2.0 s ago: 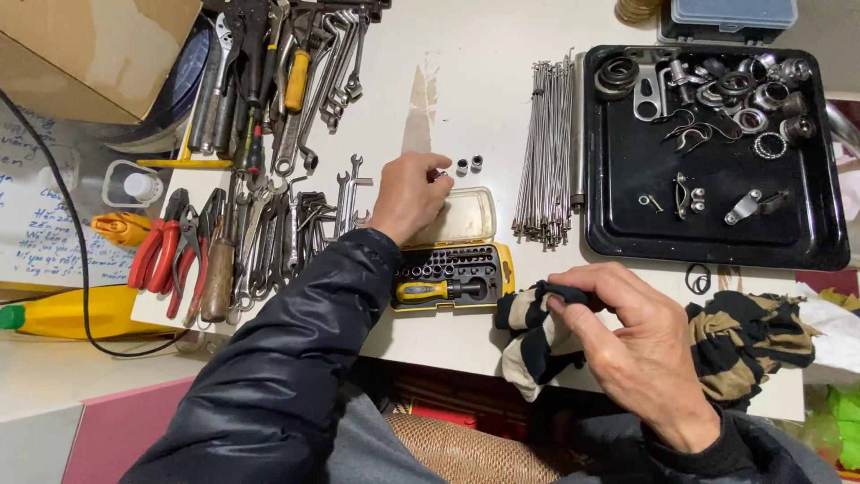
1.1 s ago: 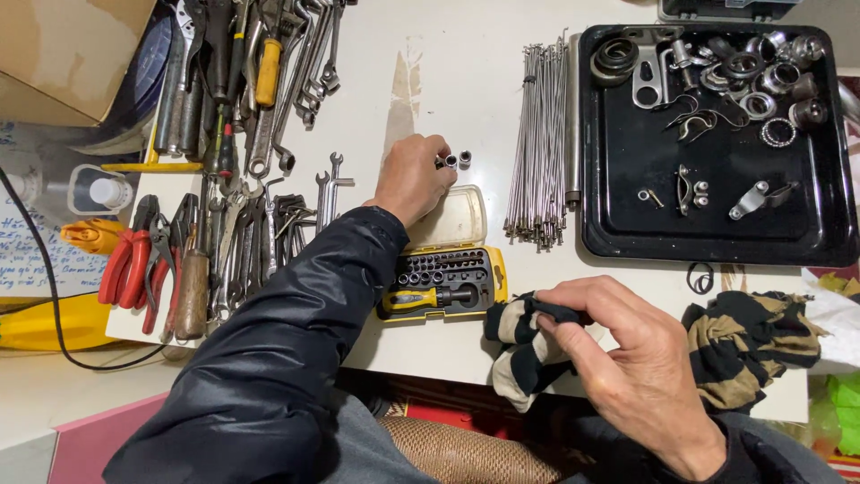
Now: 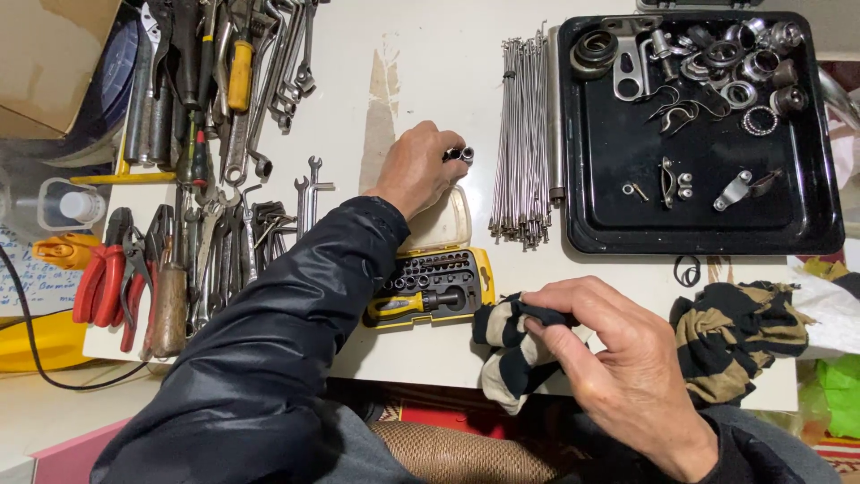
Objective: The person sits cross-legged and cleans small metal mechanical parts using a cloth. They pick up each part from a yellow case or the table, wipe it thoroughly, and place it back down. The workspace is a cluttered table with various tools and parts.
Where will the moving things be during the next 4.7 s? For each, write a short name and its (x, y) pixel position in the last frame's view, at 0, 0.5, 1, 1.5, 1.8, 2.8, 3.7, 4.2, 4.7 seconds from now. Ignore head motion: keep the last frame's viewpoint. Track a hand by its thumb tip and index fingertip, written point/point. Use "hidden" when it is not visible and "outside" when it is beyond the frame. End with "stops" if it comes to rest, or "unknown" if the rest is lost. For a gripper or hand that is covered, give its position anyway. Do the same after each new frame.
black and cream striped cloth: (511, 350) (511, 346) (525, 348) (539, 335) (513, 336) (543, 315) stops
small steel socket: (446, 156) (469, 154) (462, 158) stops
small steel socket: (454, 153) (477, 151) (473, 158) stops
small steel socket: (468, 155) (489, 153) stops
left hand: (462, 164)/(459, 145) (483, 161)/(482, 141) (434, 198)/(417, 195) (417, 285)/(405, 274) (409, 297)/(406, 274) (420, 322)/(405, 261) (423, 328)/(405, 259) stops
right hand: (537, 321)/(525, 304) (535, 317)/(521, 295) (561, 306)/(551, 288) (580, 296)/(574, 276) (526, 320)/(513, 307) (433, 287)/(422, 292) (426, 288)/(440, 287) (423, 287)/(432, 287) (447, 280)/(459, 271)

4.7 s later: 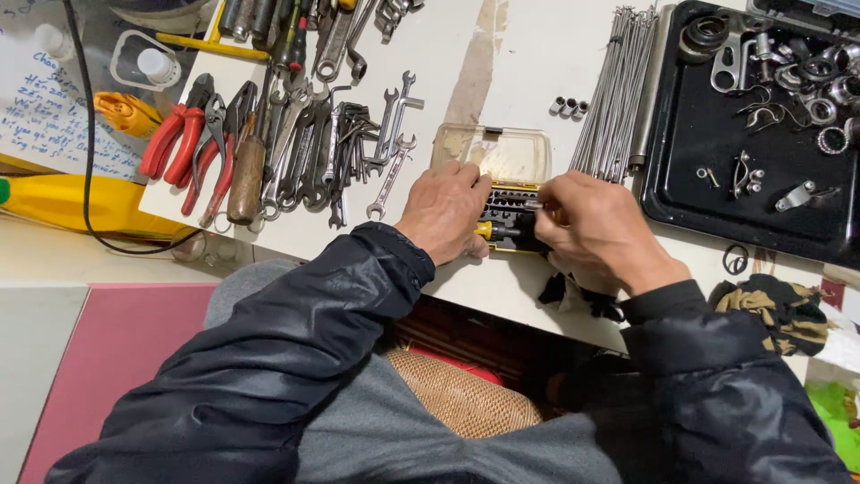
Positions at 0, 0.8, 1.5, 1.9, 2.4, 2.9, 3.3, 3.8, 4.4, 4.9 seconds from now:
black and cream striped cloth: (578, 290) (578, 290) (585, 271) (602, 255) (592, 263) (587, 270) (583, 272) (588, 267) (592, 261) (580, 259)
small steel socket: (533, 206) (583, 215) (579, 203) (586, 208) hidden hidden hidden hidden hidden hidden
left hand: (485, 258)/(485, 187) (575, 215)/(576, 203) (571, 201)/(574, 196) (578, 207)/(584, 204) (580, 223)/(582, 216) (585, 238)/(586, 238) (580, 239)/(584, 240) (585, 231)/(580, 230) (576, 206)/(577, 203) (577, 220)/(578, 218)
right hand: (533, 207)/(543, 203) (575, 221)/(586, 214) (597, 273)/(607, 264) (633, 219)/(603, 222) (606, 230)/(601, 219) (595, 254)/(600, 246) (598, 256)/(605, 247) (599, 239)/(601, 228) (602, 227)/(602, 216) (596, 232)/(597, 218)

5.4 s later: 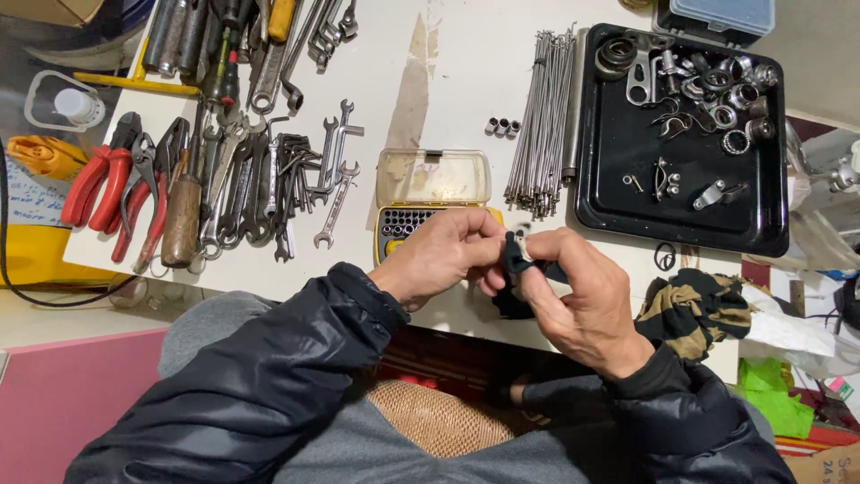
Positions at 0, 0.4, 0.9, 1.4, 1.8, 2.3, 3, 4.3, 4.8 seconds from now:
black and cream striped cloth: (516, 276) (519, 301) (523, 295) (519, 290) (525, 298) (525, 300) (521, 293) (520, 302) (520, 302)
left hand: (508, 247)/(511, 249) (526, 249)/(525, 255) (528, 255)/(528, 258) (509, 252)/(519, 257) (524, 254)/(532, 239) (525, 241)/(532, 235) (512, 252)/(522, 257) (518, 252)/(526, 259) (514, 259)/(513, 288)
right hand: (529, 264)/(525, 253) (537, 263)/(542, 253) (549, 268)/(546, 261) (527, 266)/(530, 257) (548, 257)/(548, 248) (538, 258)/(539, 249) (532, 267)/(531, 257) (536, 272)/(533, 255) (537, 275)/(534, 257)

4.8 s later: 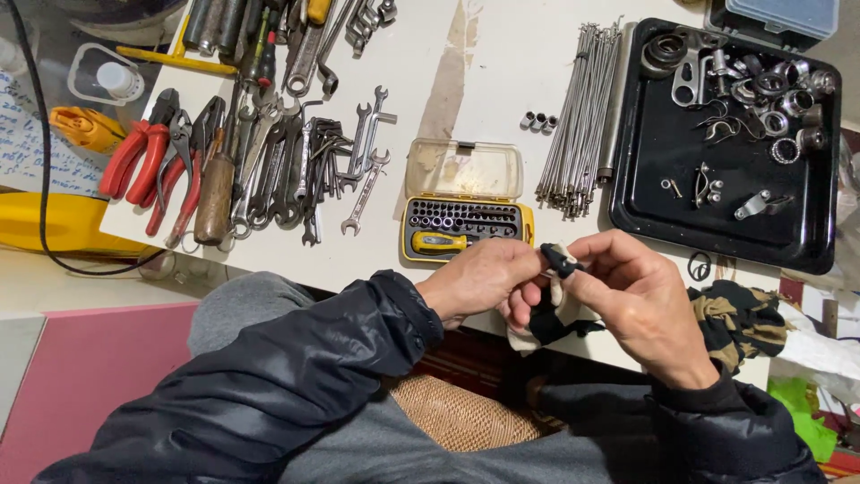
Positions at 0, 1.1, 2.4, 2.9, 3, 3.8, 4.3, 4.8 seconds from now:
left hand: (543, 259)/(540, 289) (554, 242)/(536, 270) (553, 267)/(551, 264) (548, 232)/(541, 269) (544, 235)/(541, 260) (554, 251)/(553, 252) (538, 266)/(545, 266) (553, 257)/(544, 268)

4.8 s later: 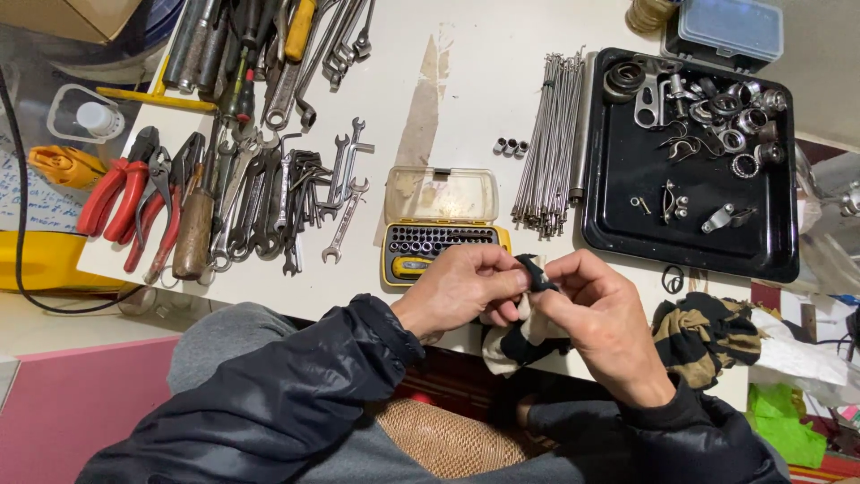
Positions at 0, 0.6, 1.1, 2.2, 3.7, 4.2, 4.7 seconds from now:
right hand: (536, 294)/(540, 284) (540, 301)/(544, 291) (542, 292)/(558, 285) (536, 304)/(549, 303) (546, 292)/(543, 268) (545, 298)/(540, 280) (545, 289)/(544, 282)

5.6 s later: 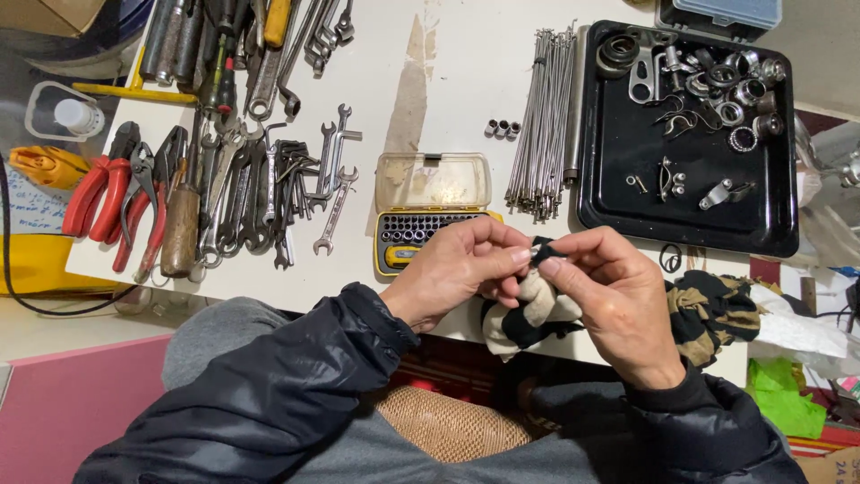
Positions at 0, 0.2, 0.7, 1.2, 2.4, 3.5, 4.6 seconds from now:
black and cream striped cloth: (529, 305) (531, 302) (524, 308) (523, 307) (517, 315) (542, 301) (623, 274)
left hand: (526, 253)/(528, 247) (527, 257)/(529, 251) (521, 256)/(523, 251) (518, 242)/(525, 249) (515, 265)/(515, 267) (516, 237)/(528, 240) (495, 148)/(466, 143)
right hand: (544, 263)/(550, 244) (556, 249)/(560, 234) (523, 269)/(530, 240) (543, 257)/(542, 250) (528, 282)/(522, 272) (566, 256)/(566, 231) (673, 240)/(670, 222)

